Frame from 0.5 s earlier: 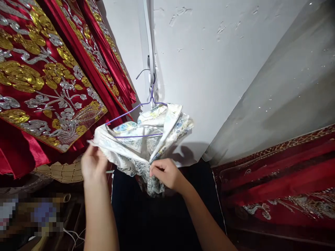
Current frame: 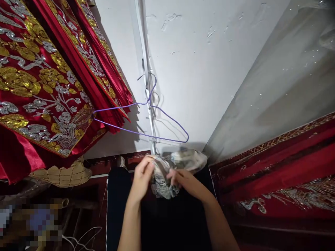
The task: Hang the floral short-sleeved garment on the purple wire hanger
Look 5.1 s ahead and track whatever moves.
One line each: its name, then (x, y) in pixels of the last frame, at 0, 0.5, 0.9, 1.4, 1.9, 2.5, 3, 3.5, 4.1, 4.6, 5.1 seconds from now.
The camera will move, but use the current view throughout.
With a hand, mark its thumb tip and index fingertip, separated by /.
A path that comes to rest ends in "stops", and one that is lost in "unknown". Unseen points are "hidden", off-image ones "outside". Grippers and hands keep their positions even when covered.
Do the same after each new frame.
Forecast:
floral short-sleeved blouse: (166, 174) (158, 177) (152, 166) (158, 157) (153, 156) (175, 152) (165, 147) (170, 136) (122, 194) (149, 141) (157, 153)
purple wire hanger: (147, 119) (147, 119) (147, 119) (147, 119) (160, 116) (157, 112) (154, 111) (174, 94) (120, 176) (139, 103) (152, 123)
left hand: (155, 163)/(158, 167) (145, 153)/(163, 159) (140, 165)/(132, 167) (116, 147)/(118, 150) (132, 122)/(136, 117) (125, 119)/(125, 126) (124, 121)/(123, 122) (114, 118)/(114, 113) (111, 178)/(122, 175) unknown
right hand: (170, 173)/(169, 185) (156, 156)/(154, 169) (161, 137)/(159, 133) (180, 133)/(189, 139) (171, 145)/(174, 148) (204, 116)/(212, 129) unknown

